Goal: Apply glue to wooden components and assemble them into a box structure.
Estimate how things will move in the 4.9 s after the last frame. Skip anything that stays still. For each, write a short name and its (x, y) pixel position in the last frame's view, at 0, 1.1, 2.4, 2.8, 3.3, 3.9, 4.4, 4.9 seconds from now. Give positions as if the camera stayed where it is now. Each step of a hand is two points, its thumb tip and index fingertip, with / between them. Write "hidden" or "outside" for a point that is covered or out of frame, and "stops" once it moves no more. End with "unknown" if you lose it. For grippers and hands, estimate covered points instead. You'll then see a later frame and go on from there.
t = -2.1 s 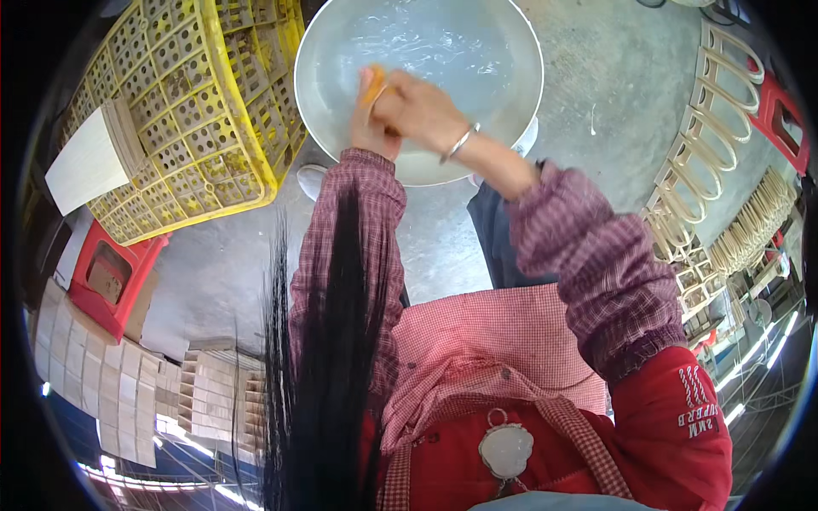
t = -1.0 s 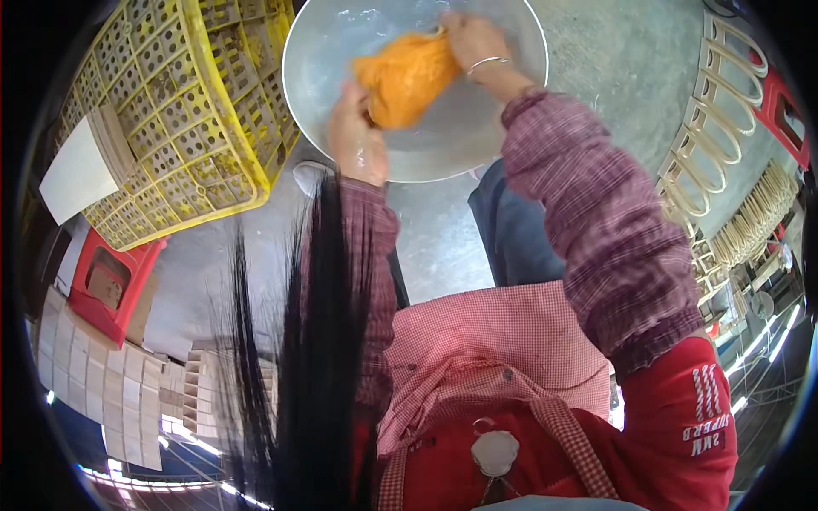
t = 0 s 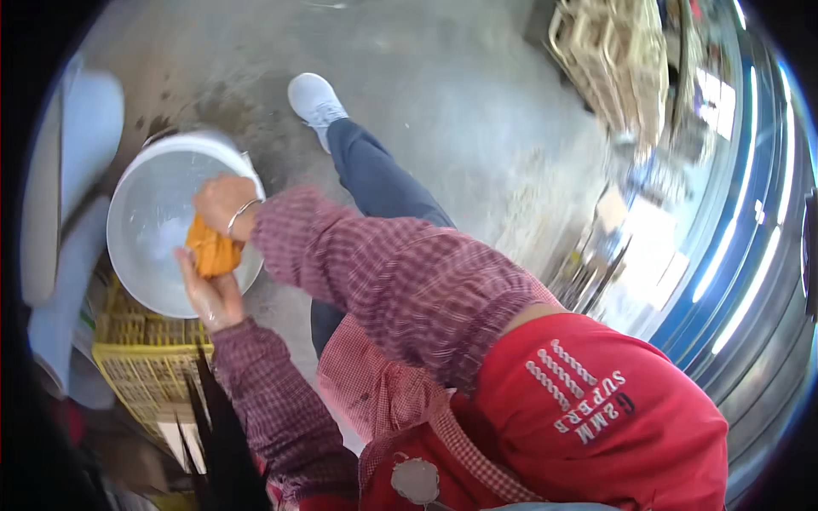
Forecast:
orange cloth: (213, 245) (213, 269) (298, 218) (277, 208) (299, 193) (613, 320) (583, 310) (633, 254)
left hand: (179, 251)/(193, 235) (178, 254)/(197, 246) (271, 221)/(275, 218) (246, 215)/(254, 213) (289, 197)/(296, 188) (615, 328)/(615, 320) (587, 310)/(584, 303) (636, 254)/(632, 249)
right hand: (204, 200)/(214, 203) (201, 243)/(209, 231) (357, 197)/(358, 185) (304, 192)/(309, 170) (311, 195)/(298, 188) (610, 315)/(613, 308) (588, 309)/(588, 305) (608, 298)/(608, 295)

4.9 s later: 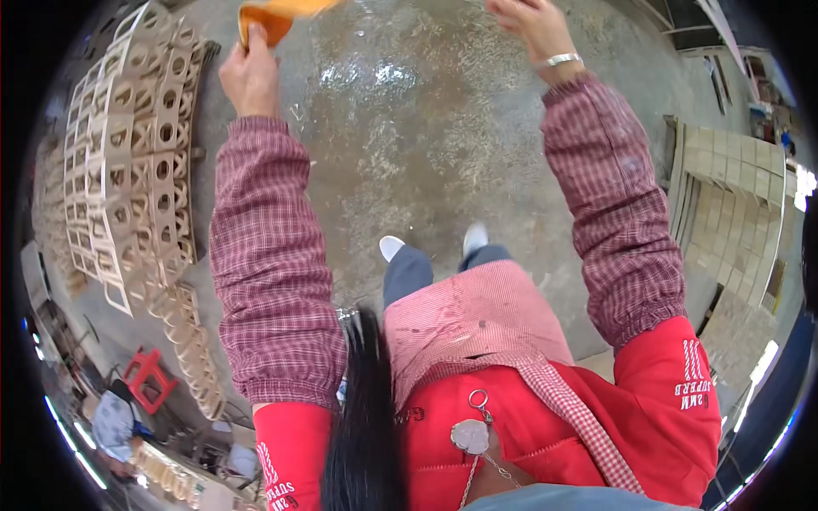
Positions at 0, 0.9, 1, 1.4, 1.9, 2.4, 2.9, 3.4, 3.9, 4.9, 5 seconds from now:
orange cloth: (275, 15) (352, 192) (353, 183) (366, 162) (400, 157) (433, 178) (457, 194) (437, 370) (387, 398) (339, 406) (339, 402)
dark brown and yellow rag: outside outside outside outside outside outside (474, 196) (455, 392) (396, 427) (335, 420) (336, 418)
left hand: (259, 25)/(265, 29) (340, 195)/(351, 219) (340, 193)/(351, 216) (356, 172)/(366, 193) (398, 178)/(408, 187) (442, 197)/(442, 199) (468, 203)/(461, 200) (447, 361)/(438, 365) (398, 429)/(391, 425) (345, 416)/(348, 411) (345, 414)/(348, 409)
right hand: (509, 7)/outside outside/(468, 2) outside outside outside outside (464, 155)/(462, 156) (429, 363)/(437, 359) (372, 379)/(378, 377) (333, 395)/(324, 392) (334, 391)/(325, 387)

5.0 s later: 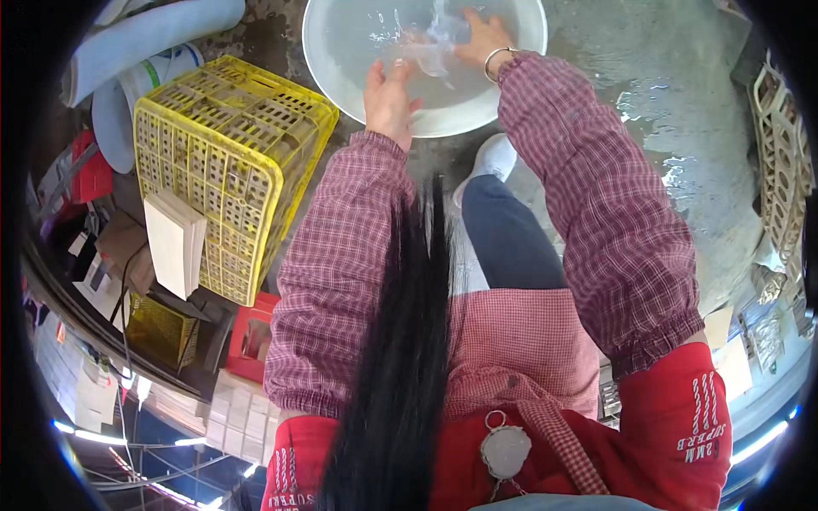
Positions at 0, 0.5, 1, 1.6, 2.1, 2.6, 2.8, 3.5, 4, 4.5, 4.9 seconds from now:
orange cloth: (422, 49) (448, 49) (431, 51) (648, 377) (550, 426) (511, 426) (591, 406) (616, 396) (608, 168) (464, 36) (483, 50)
dark brown and yellow rag: (425, 53) (454, 90) (575, 262) (625, 385) (547, 420) (503, 429) (526, 423) (603, 394) (547, 118) hidden hidden
left hand: (401, 69)/(394, 69) (416, 51)/(412, 53) (386, 50)/(387, 53) (590, 330)/(588, 313) (559, 332)/(553, 322) (539, 318)/(530, 307) (529, 319)/(522, 310) (490, 319)/(486, 305) (399, 239)/(409, 231) (353, 172)/(372, 165) (376, 75)/(403, 66)
right hand: (458, 49)/(472, 25) (454, 32)/(464, 33) (434, 56)/(451, 52) (631, 381)/(634, 374) (545, 431)/(547, 427) (525, 424)/(530, 416) (591, 415)/(592, 408) (624, 387)/(626, 379) (612, 213)/(615, 183) (458, 42)/(470, 42) (457, 46)/(467, 50)

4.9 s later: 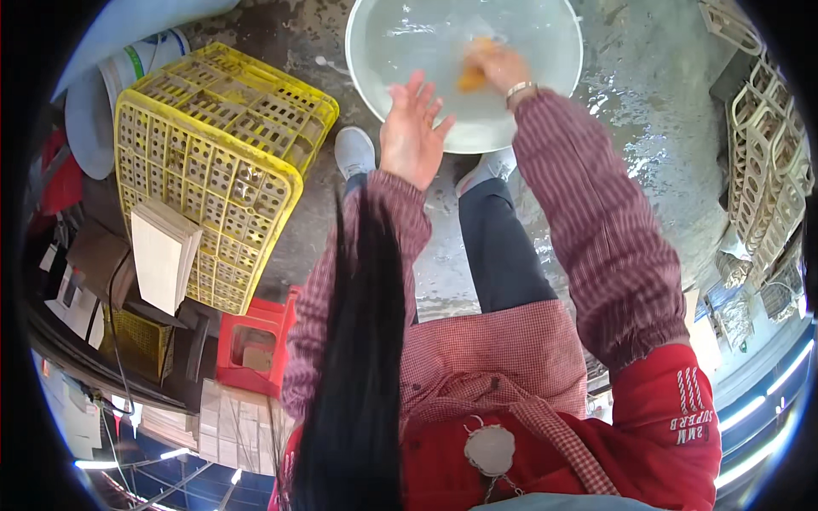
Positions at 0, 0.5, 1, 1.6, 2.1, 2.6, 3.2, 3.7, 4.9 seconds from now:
orange cloth: (476, 66) (409, 61) (441, 70) (425, 82) (422, 82) (442, 93) (434, 114) (436, 136) (471, 103)
left hand: (386, 95)/(409, 86) (385, 78)/(434, 64) (374, 84)/(431, 71) (424, 82)/(429, 72) (431, 107)/(431, 93) (435, 91)/(429, 78) (408, 79)/(413, 79) (427, 77)/(430, 78) (474, 84)/(470, 74)
right hand: (451, 62)/(459, 65) (426, 76)/(440, 73) (420, 106)/(433, 70) (431, 102)/(423, 81) (410, 88)/(410, 90) (451, 78)/(430, 79) (436, 84)/(425, 90) (421, 77)/(417, 94) (488, 159)/(474, 137)

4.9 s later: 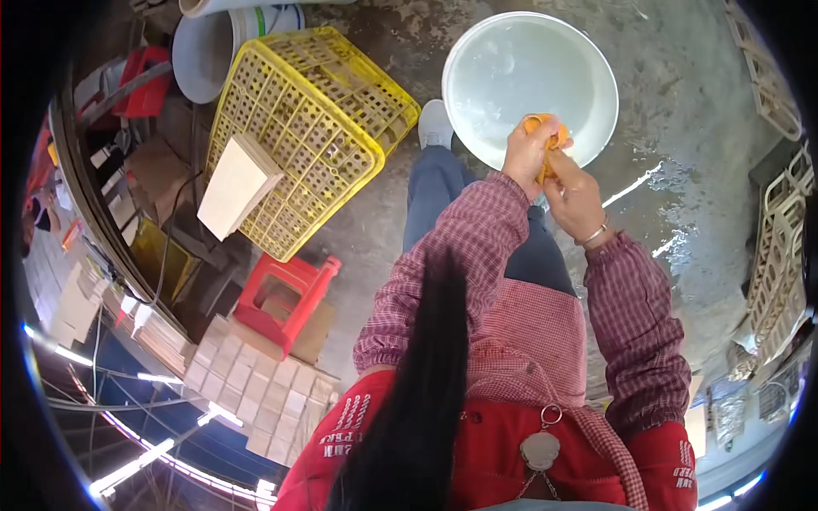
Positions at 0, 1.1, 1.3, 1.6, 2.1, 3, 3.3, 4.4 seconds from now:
orange cloth: (547, 138) (547, 150) (550, 158) (558, 219) (552, 242) (660, 461) (554, 481) (408, 454)
round wooden lid with knob: hidden hidden hidden (547, 54) (538, 80) stops
left hand: (553, 126)/(553, 117) (560, 143)/(559, 141) (562, 152)/(562, 155) (573, 215)/(574, 220) (542, 214)/(559, 217) (524, 436)/(543, 423) (537, 435)/(546, 425) (412, 454)/(406, 444)

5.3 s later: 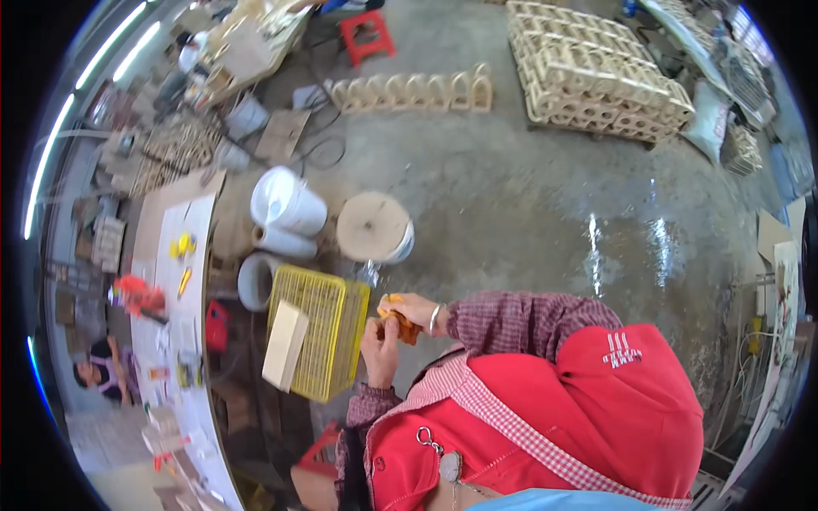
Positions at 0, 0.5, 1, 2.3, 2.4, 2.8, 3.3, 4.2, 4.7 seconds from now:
orange cloth: (400, 319) (469, 183) (419, 80) (277, 94) (278, 92) (285, 84) (277, 79) (324, 82) (326, 125)
left hand: (392, 321)/(391, 327) (463, 178)/(458, 178) (411, 73)/(408, 76) (263, 79)/(271, 78) (264, 77)/(271, 77) (268, 71)/(275, 72) (282, 78)/(278, 81) (327, 70)/(324, 75) (318, 106)/(316, 120)
right hand: (386, 306)/(385, 312) (466, 172)/(460, 181) (419, 75)/(413, 86) (275, 93)/(278, 96) (276, 90)/(280, 94) (280, 83)/(281, 89) (272, 76)/(274, 84) (322, 91)/(330, 93) (317, 126)/(334, 126)

